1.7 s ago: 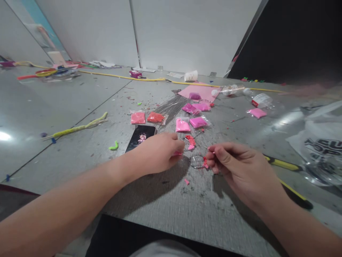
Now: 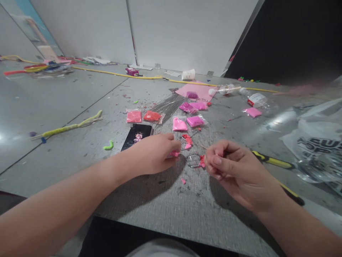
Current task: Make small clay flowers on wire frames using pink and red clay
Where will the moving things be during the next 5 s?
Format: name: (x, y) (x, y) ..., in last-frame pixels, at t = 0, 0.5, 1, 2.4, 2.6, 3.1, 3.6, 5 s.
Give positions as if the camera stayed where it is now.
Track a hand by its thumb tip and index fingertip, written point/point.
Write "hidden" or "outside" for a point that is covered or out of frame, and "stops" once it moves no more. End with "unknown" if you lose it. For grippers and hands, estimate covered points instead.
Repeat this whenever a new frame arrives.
pink clay petal: hidden hidden hidden hidden hidden (200, 172) (209, 158) hidden
left hand: (177, 158)/(176, 157) (176, 160)/(176, 157) (175, 158)/(174, 156) (202, 167)/(195, 178) (200, 171)/(193, 180) (199, 171)/(195, 179) (191, 159)/(192, 165) (194, 169)/(193, 174)
right hand: (210, 157)/(219, 159) (205, 152)/(202, 153) (205, 151)/(205, 154) (203, 168)/(189, 165) (201, 169)/(192, 168) (198, 173)/(197, 156) (204, 161)/(199, 157) (198, 168)/(186, 165)

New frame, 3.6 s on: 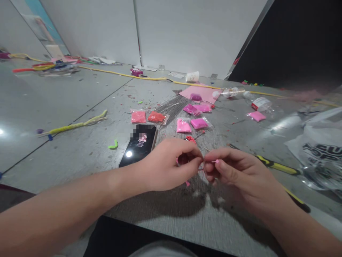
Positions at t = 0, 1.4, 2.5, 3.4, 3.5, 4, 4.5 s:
small pink clay flower: (188, 184) (188, 184) (188, 184) (188, 184) (188, 184) (188, 183) (218, 167)
pink clay petal: (217, 161) hidden hidden (216, 167) (216, 168) (224, 156) (247, 173)
left hand: (198, 161)/(198, 168) (201, 171)/(199, 176) (203, 177)/(202, 180) (183, 179)/(189, 181) (185, 182)/(187, 183) (192, 186)/(190, 186) (221, 172)/(219, 169)
right hand: (213, 164)/(207, 160) (205, 171)/(193, 168) (209, 174)/(200, 176) (208, 167)/(212, 161) (208, 168)/(212, 163) (217, 156)/(215, 162) (234, 168)/(240, 172)

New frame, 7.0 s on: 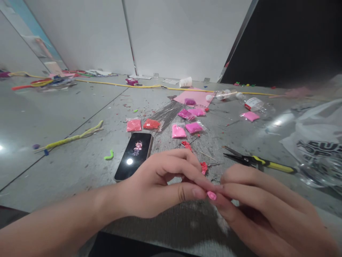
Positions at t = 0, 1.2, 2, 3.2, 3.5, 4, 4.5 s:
small pink clay flower: (212, 195) (205, 186) hidden (181, 196) stops
pink clay lump: hidden (174, 171) hidden (179, 170) (167, 135) (178, 151) hidden
left hand: (210, 198)/(216, 199) (209, 195)/(207, 188) (193, 199)/(194, 199) (177, 180)/(177, 171) (174, 147)/(171, 145) (187, 161)/(188, 153) (193, 157)/(184, 159)
right hand: (219, 190)/(218, 199) (211, 172)/(214, 179) (205, 162)/(205, 167) (215, 141)/(215, 135) (194, 153)/(195, 142) (190, 158)/(184, 153) (184, 155)/(187, 153)

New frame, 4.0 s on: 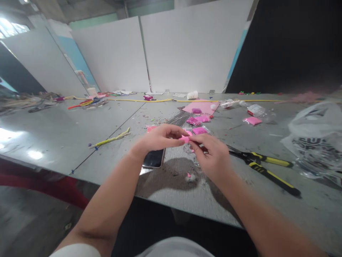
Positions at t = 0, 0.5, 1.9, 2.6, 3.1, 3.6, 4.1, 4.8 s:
pink clay lump: (185, 139) hidden hidden (176, 153) stops
left hand: (189, 142)/(191, 141) (193, 141)/(189, 146) (190, 144)/(192, 144) (189, 148)/(186, 145) (193, 147)/(188, 152) (194, 150)/(190, 154) (197, 148)/(191, 152) (197, 143)/(194, 148)
right hand: (192, 142)/(188, 140) (189, 143)/(192, 143) (201, 135)/(201, 137) (196, 140)/(197, 140) (196, 147)/(189, 144) (196, 150)/(190, 148) (195, 145)/(195, 146) (200, 144)/(194, 142)

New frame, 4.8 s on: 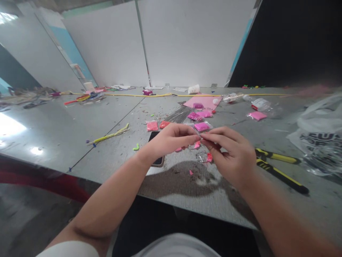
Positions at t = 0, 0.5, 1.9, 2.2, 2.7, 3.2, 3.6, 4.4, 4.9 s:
pink clay lump: (179, 150) (179, 150) (180, 150) (181, 150) (179, 151) (179, 151) (179, 151) (179, 149) (195, 141)
left hand: (203, 139)/(199, 145) (203, 142)/(195, 147) (178, 149)/(176, 151) (178, 151)/(179, 152) (182, 144)/(181, 145) (202, 142)/(192, 149) (199, 142)/(191, 148) (180, 151)/(181, 149) (200, 144)/(197, 142)
right hand: (205, 140)/(199, 138) (201, 142)/(195, 142) (198, 141)/(203, 146) (200, 141)/(200, 142) (202, 140)/(199, 140) (201, 144)/(195, 146) (199, 143)/(194, 145) (203, 143)/(198, 144) (201, 143)/(200, 144)

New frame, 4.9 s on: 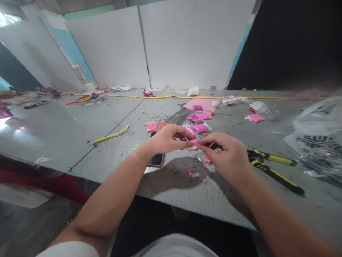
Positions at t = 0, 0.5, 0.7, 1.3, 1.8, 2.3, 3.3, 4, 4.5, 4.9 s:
small pink clay flower: (190, 173) (190, 173) (190, 173) (190, 173) (190, 173) (190, 173) (190, 173) (190, 173) (198, 139) (209, 148)
pink clay lump: (194, 142) (179, 150) (176, 150) hidden hidden hidden hidden hidden hidden hidden
pink clay petal: hidden hidden hidden hidden (197, 144) (202, 143) (214, 141) (223, 134) (218, 146) (221, 154)
left hand: (198, 145)/(196, 143) (179, 152)/(183, 141) (188, 141)/(184, 136) (200, 148)/(195, 151) (201, 148)/(196, 152) (199, 150)/(196, 152) (190, 169)/(192, 164) (190, 172)/(193, 176) (201, 142)/(203, 142) (210, 156)/(214, 150)
right hand: (199, 144)/(198, 145) (207, 138)/(200, 137) (205, 138)/(203, 138) (199, 148)/(194, 146) (200, 150)/(194, 147) (199, 152)/(194, 150) (210, 142)/(211, 150) (223, 135)/(212, 151) (213, 148)/(208, 149) (213, 158)/(213, 147)

